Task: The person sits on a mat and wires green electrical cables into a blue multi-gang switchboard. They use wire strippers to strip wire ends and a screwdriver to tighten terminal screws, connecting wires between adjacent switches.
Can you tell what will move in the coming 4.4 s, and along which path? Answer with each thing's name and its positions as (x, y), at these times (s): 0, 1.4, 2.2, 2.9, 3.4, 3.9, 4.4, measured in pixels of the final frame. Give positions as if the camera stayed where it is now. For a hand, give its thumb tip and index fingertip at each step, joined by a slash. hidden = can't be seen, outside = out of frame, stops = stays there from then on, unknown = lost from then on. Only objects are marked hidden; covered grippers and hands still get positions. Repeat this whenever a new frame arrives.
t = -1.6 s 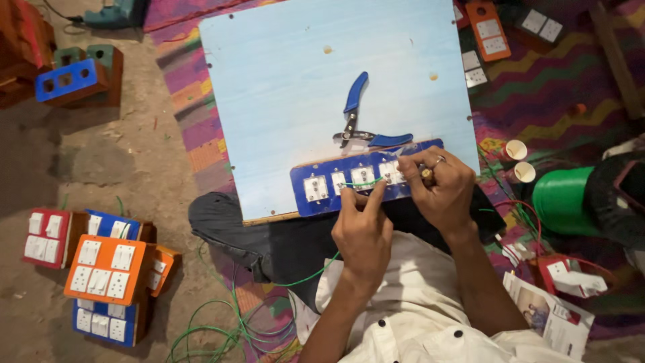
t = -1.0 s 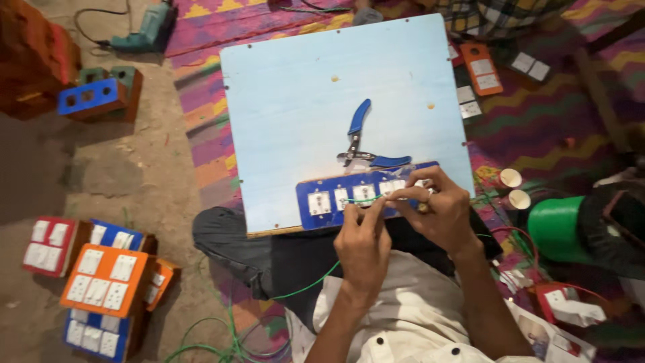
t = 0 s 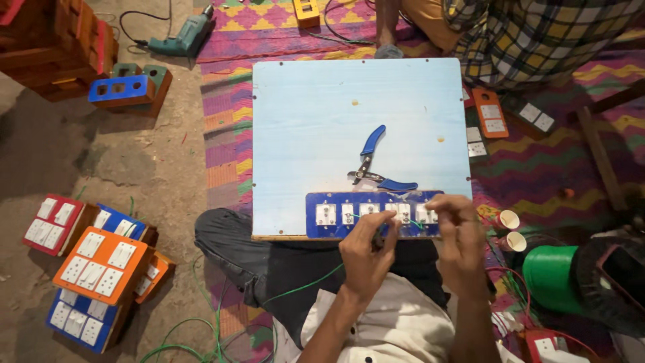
orange-handled screwdriver: (428, 221) (412, 219) stops
left hand: (398, 220)/(392, 210) (395, 222)/(384, 212) stops
right hand: (442, 214)/(433, 207) (417, 226)/(410, 212) (417, 218)/(421, 208) (416, 218)/(419, 203) (416, 223)/(418, 203) (415, 227)/(431, 205) (438, 230)/(429, 211)

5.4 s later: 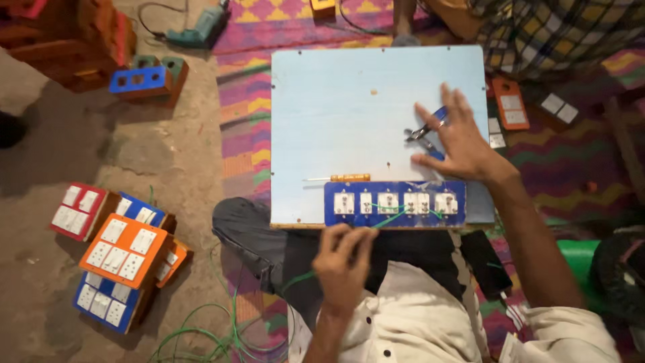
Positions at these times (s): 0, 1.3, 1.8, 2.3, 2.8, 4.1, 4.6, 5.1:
blue-handled wire stripper: (425, 135) (410, 250) (440, 246) (448, 227) (483, 223) (402, 156) stops
orange-handled screwdriver: (343, 178) (343, 178) (343, 178) (343, 178) (343, 178) (413, 204) (407, 212) (449, 231)
long green wire: (294, 280) (324, 247) (284, 322) (315, 289) (317, 290) (276, 311) (273, 318) (276, 322)
left hand: (374, 234)/(367, 228) (392, 249)/(383, 238) (383, 226)/(370, 231) (419, 217)/(407, 209) (448, 216)/(415, 220) (392, 222)/(378, 208) stops
right hand: (413, 163)/(416, 107) (400, 255)/(411, 247) (423, 257)/(425, 240) (441, 235)/(452, 202) (464, 242)/(456, 210) (425, 199)/(420, 192) (412, 213)/(407, 202) (416, 231)/(421, 219)

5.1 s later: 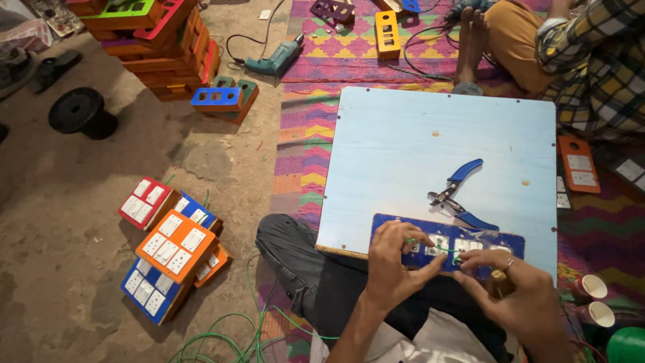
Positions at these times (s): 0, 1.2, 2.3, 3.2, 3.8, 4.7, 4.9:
orange-handled screwdriver: (495, 277) (472, 279) (467, 276) (464, 253) (465, 253) (473, 250) (462, 248)
long green wire: (307, 331) (309, 328) (315, 318) (308, 328) (314, 328) (321, 318) (326, 316)
left hand: (439, 255)/(422, 240) (430, 254)/(423, 239) (433, 253)/(429, 240) (437, 256)/(424, 239) (429, 247)/(438, 240) (435, 251)/(414, 242) (432, 251)/(409, 246)
right hand: (459, 270)/(467, 259) (446, 259)/(451, 253) (443, 259)/(448, 249) (461, 254)/(470, 241) (454, 256)/(461, 237) (469, 260)/(488, 240) (463, 254)/(480, 232)

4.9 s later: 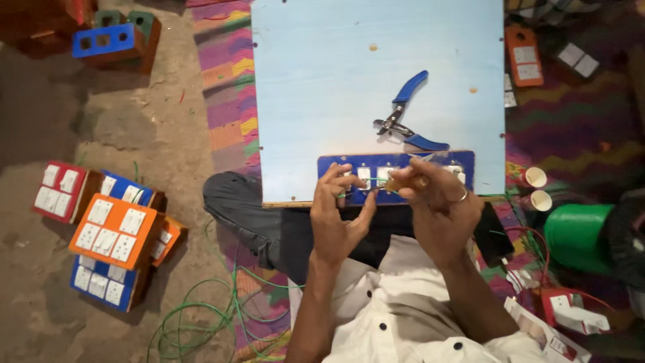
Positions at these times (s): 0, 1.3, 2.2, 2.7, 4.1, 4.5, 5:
long green wire: (274, 284) (287, 270) (291, 238) (283, 244) (310, 237) (320, 233) (319, 234)
left hand: (374, 190)/(349, 191) (358, 219)/(353, 207) (359, 210)/(362, 183) (355, 212)/(359, 180) (370, 199)/(361, 189) (371, 196)/(370, 181) (378, 197)/(370, 181)
right hand: (403, 188)/(417, 162) (378, 198)/(372, 194) (403, 189)/(384, 194) (391, 185)/(370, 190) (392, 199)/(382, 203) (392, 189)/(382, 188) (386, 191)/(380, 180)

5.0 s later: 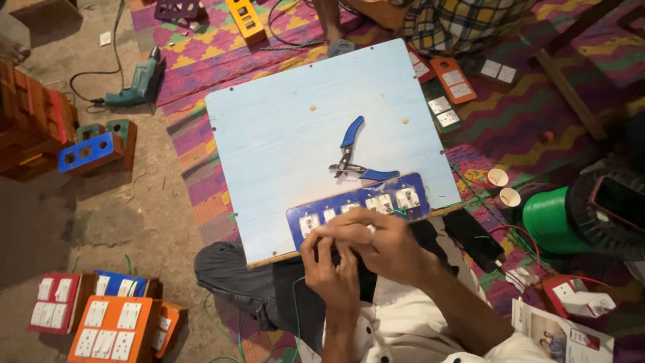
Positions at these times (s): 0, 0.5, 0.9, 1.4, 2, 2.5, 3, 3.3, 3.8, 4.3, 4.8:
blue-handled wire stripper: (349, 162) (349, 162) (349, 162) (349, 162) (421, 110) (326, 269) (327, 275) (341, 277) (345, 252) (361, 238) (374, 220)
long green wire: (294, 290) (292, 291) (289, 297) (284, 305) (277, 327) outside outside outside (254, 335) (256, 324) (265, 324)
left hand: (342, 243)/(330, 230) (346, 240)/(332, 231) (345, 240)/(330, 230) (337, 234)/(329, 230) (306, 247)/(300, 238) (293, 253)/(273, 234) (303, 263)/(285, 252) (327, 277)/(307, 282) (313, 242)/(307, 252) (332, 234)/(324, 235) (344, 228)/(314, 241)
right hand: (338, 238)/(327, 231) (337, 244)/(324, 232) (349, 249)/(343, 234) (325, 202)/(325, 185) (418, 118)/(415, 95) (325, 282)/(324, 284) (323, 287)/(319, 262) (337, 286)/(343, 274) (347, 263)/(344, 227) (366, 255)/(355, 215) (363, 233)/(361, 199)

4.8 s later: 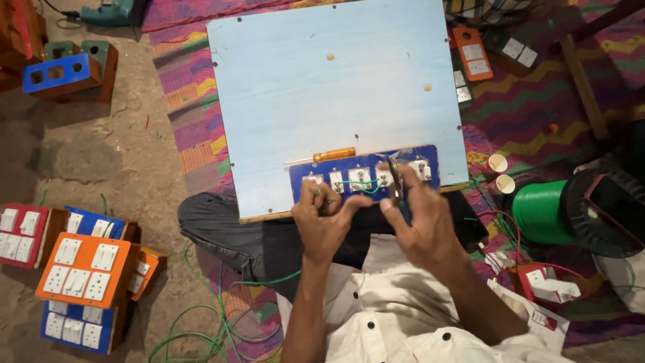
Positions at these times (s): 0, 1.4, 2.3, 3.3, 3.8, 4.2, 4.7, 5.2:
blue-handled wire stripper: (397, 188) (342, 111) stops
orange-handled screwdriver: (326, 156) (352, 214) (339, 208) (319, 207) (326, 212) (332, 215) (349, 197) (369, 176)
long green wire: (270, 281) (232, 272) stops
left hand: (360, 192)/(326, 202) (320, 201)/(296, 201) (310, 205)/(290, 203) (310, 201)/(296, 198) (307, 203)/(294, 206) (306, 206)/(301, 201) (304, 207)/(298, 192) (314, 203)/(296, 203)
right hand: (383, 200)/(385, 164) (330, 200)/(334, 191) (326, 203)/(320, 192) (320, 205)/(318, 199) (325, 214)/(305, 209) (312, 224)/(308, 193) (309, 207)/(296, 201) (378, 182)/(387, 159)

